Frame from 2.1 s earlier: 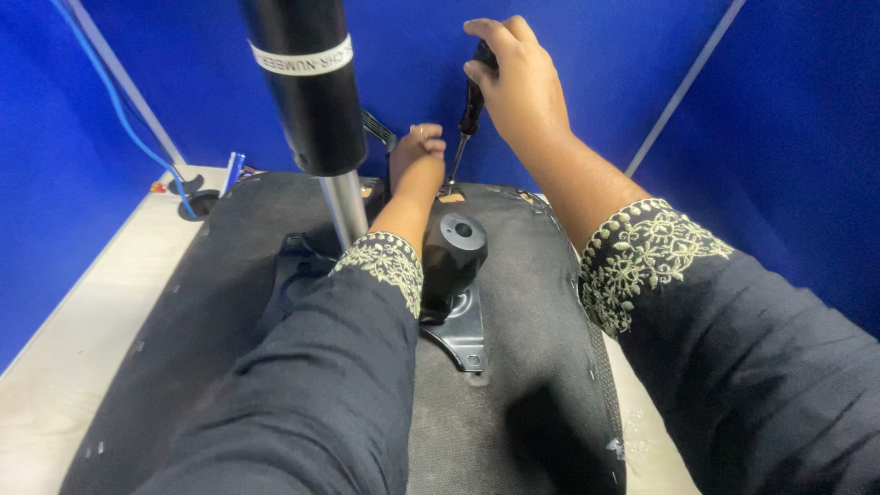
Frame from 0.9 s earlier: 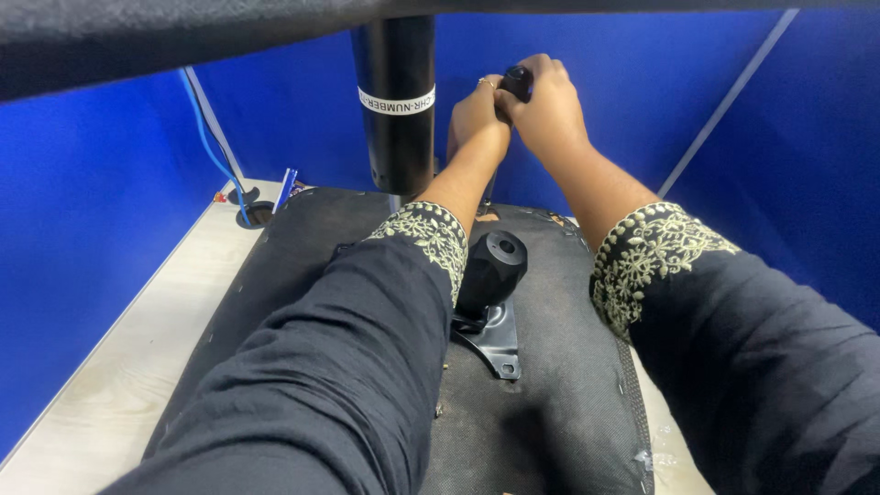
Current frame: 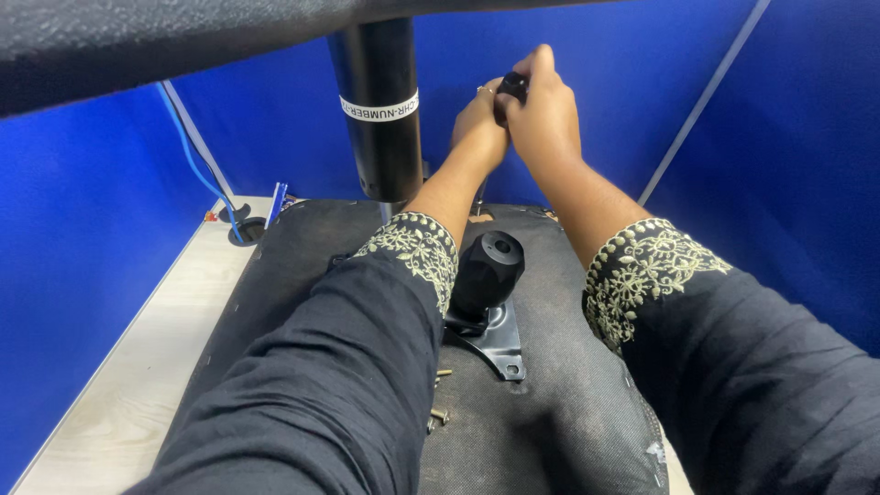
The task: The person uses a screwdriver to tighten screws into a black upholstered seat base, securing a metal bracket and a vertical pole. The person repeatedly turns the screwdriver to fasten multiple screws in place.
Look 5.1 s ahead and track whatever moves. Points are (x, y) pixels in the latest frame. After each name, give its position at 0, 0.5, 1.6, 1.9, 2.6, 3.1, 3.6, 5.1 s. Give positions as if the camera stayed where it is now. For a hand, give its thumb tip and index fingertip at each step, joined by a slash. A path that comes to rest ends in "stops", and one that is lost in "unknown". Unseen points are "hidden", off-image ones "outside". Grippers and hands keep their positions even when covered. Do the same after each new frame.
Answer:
black-handled screwdriver: (503, 106) (491, 122) (496, 107) (500, 103) (497, 110) (491, 113) stops
left hand: (510, 106)/(510, 84) (496, 121)/(488, 112) (506, 116)/(493, 96) (499, 117)/(490, 100) (500, 102)/(493, 86) (468, 91)/(492, 117) (494, 129)/(492, 102) (494, 125)/(487, 98)
right hand: (503, 95)/(526, 69) (488, 100)/(506, 83) (498, 83)/(508, 52) (487, 97)/(518, 70) (500, 100)/(510, 46) (482, 98)/(503, 78) (503, 101)/(498, 69) (504, 90)/(492, 63)

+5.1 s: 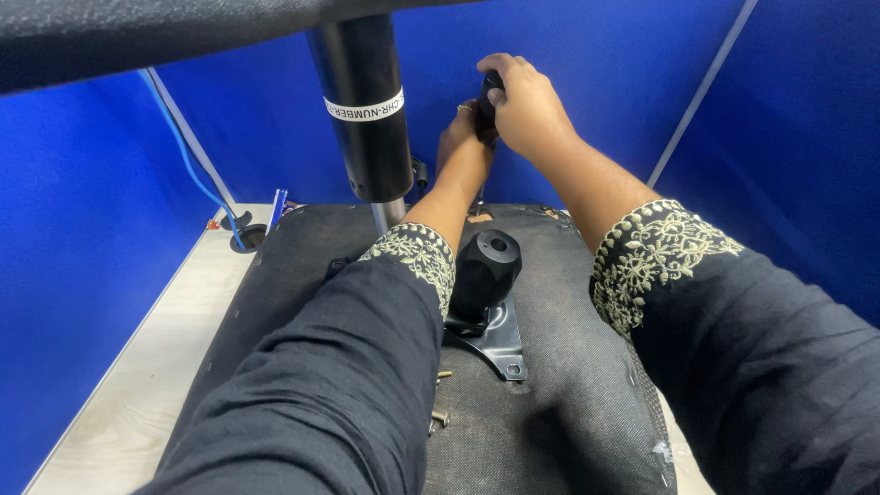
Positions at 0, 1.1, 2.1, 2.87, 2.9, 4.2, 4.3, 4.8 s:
left hand: (490, 127)/(482, 101) (504, 131)/(490, 106) (494, 129)/(494, 129) (488, 121)/(484, 98) (488, 128)/(482, 99) (479, 103)/(498, 115) (493, 114)/(491, 115) (487, 141)/(490, 109)
right hand: (497, 92)/(485, 66) (485, 100)/(524, 77) (484, 105)/(501, 62) (501, 107)/(486, 51) (501, 107)/(485, 51) (484, 99)/(496, 62) (468, 103)/(505, 64) (502, 93)/(513, 68)

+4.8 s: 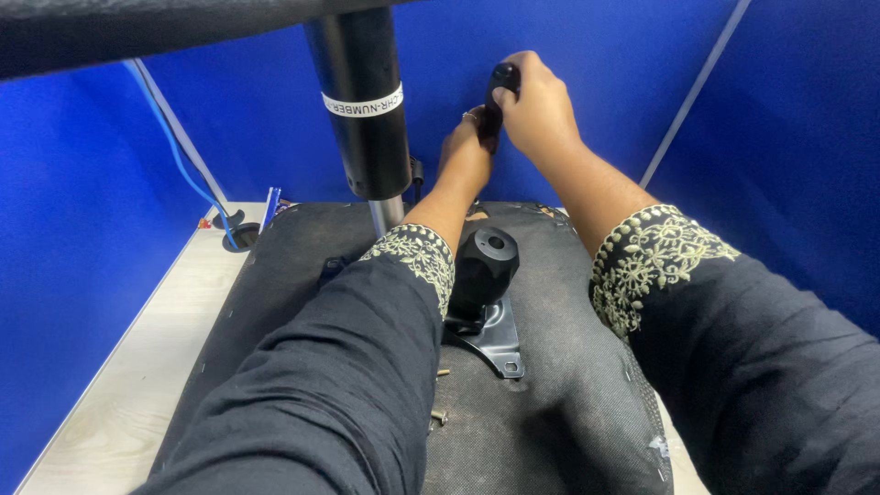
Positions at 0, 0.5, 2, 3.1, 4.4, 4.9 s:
black-handled screwdriver: (492, 117) (491, 112) (525, 145) (518, 150) (517, 122) (499, 124)
left hand: (485, 138)/(488, 106) (502, 122)/(487, 94) (456, 196)/(460, 195) (457, 179)/(471, 190) (470, 195)/(476, 179) (466, 174)/(484, 176)
right hand: (501, 90)/(512, 64) (502, 97)/(499, 55) (528, 107)/(554, 95) (513, 114)/(542, 99) (522, 78)/(549, 60) (495, 90)/(521, 65)

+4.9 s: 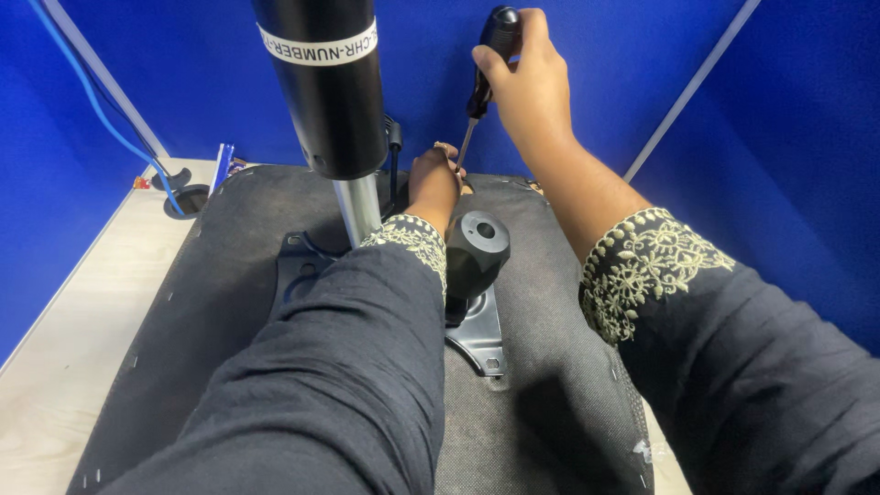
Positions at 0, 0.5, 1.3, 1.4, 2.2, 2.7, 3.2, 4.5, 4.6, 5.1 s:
black-handled screwdriver: (481, 92) (472, 89) (474, 71) (476, 70) (476, 71) (474, 80) (471, 77) (474, 68) stops
left hand: (441, 147)/(461, 150) (470, 116)/(454, 85) (473, 61)/(466, 46) (465, 68)/(460, 59) (484, 80)/(471, 49) (493, 78)/(473, 48) (486, 86)/(471, 58) (481, 78)/(465, 54) (477, 80)/(464, 54) (481, 71)/(465, 62)
right hand: (478, 52)/(509, 24) (445, 72)/(487, 31) (493, 49)/(478, 1) (487, 52)/(478, 8) (477, 49)/(480, 2) (469, 62)/(492, 27) (485, 51)/(474, 0) (485, 63)/(470, 14) (483, 63)/(469, 24) (459, 67)/(493, 40)

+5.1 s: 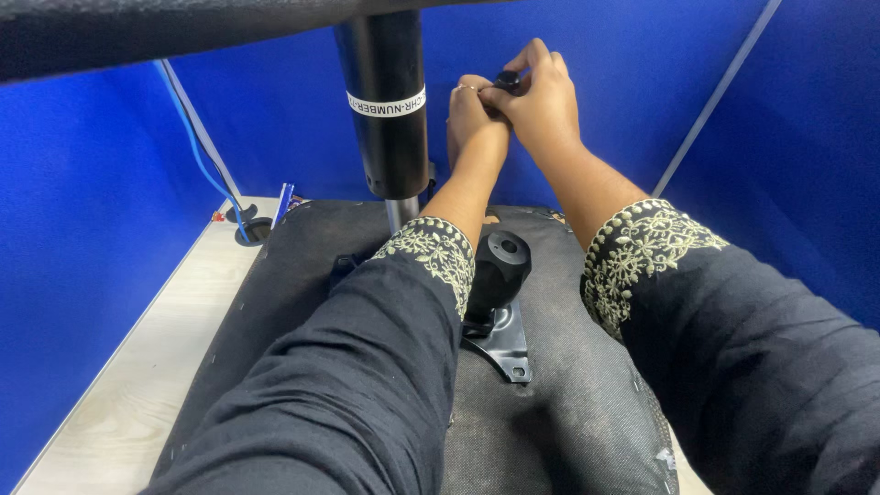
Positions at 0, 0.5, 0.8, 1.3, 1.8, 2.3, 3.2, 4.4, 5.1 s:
left hand: (506, 99)/(491, 93) (504, 98)/(491, 73) (512, 103)/(493, 77) (510, 108)/(495, 101) (519, 112)/(502, 89) (512, 98)/(501, 81) (531, 118)/(500, 103) (526, 108)/(498, 99) (492, 96)/(494, 94)
right hand: (486, 96)/(515, 73) (509, 88)/(493, 52) (502, 94)/(506, 67) (485, 87)/(501, 71) (512, 90)/(513, 60) (495, 89)/(524, 70) (499, 97)/(510, 75) (491, 90)/(525, 68) (510, 90)/(501, 58)

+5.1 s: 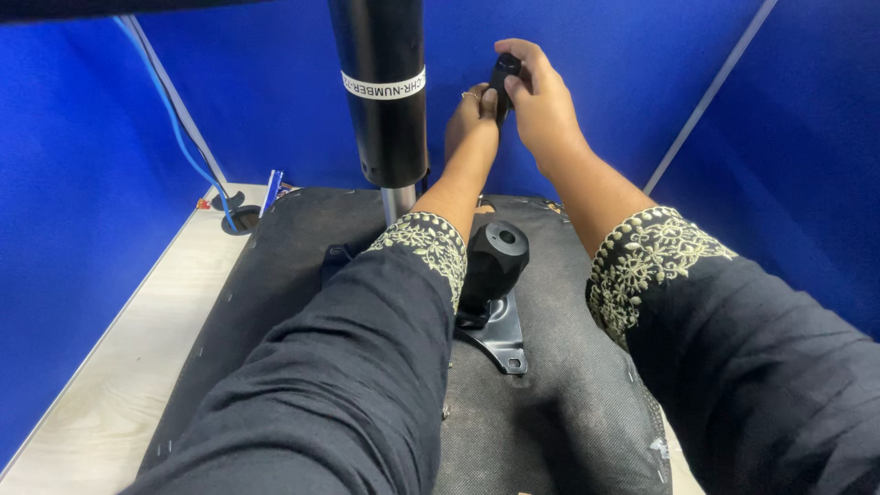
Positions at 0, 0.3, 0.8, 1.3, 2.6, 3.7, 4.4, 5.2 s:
left hand: (489, 86)/(491, 85) (491, 86)/(493, 79) (508, 90)/(494, 70) (492, 95)/(480, 87) (496, 100)/(482, 90) (498, 99)/(487, 84) (509, 99)/(490, 87) (488, 87)/(486, 85)
right hand: (508, 81)/(499, 47) (497, 88)/(508, 58) (485, 92)/(513, 64) (502, 88)/(491, 56) (495, 90)/(487, 58) (506, 93)/(492, 62) (484, 89)/(514, 78) (496, 96)/(485, 54)

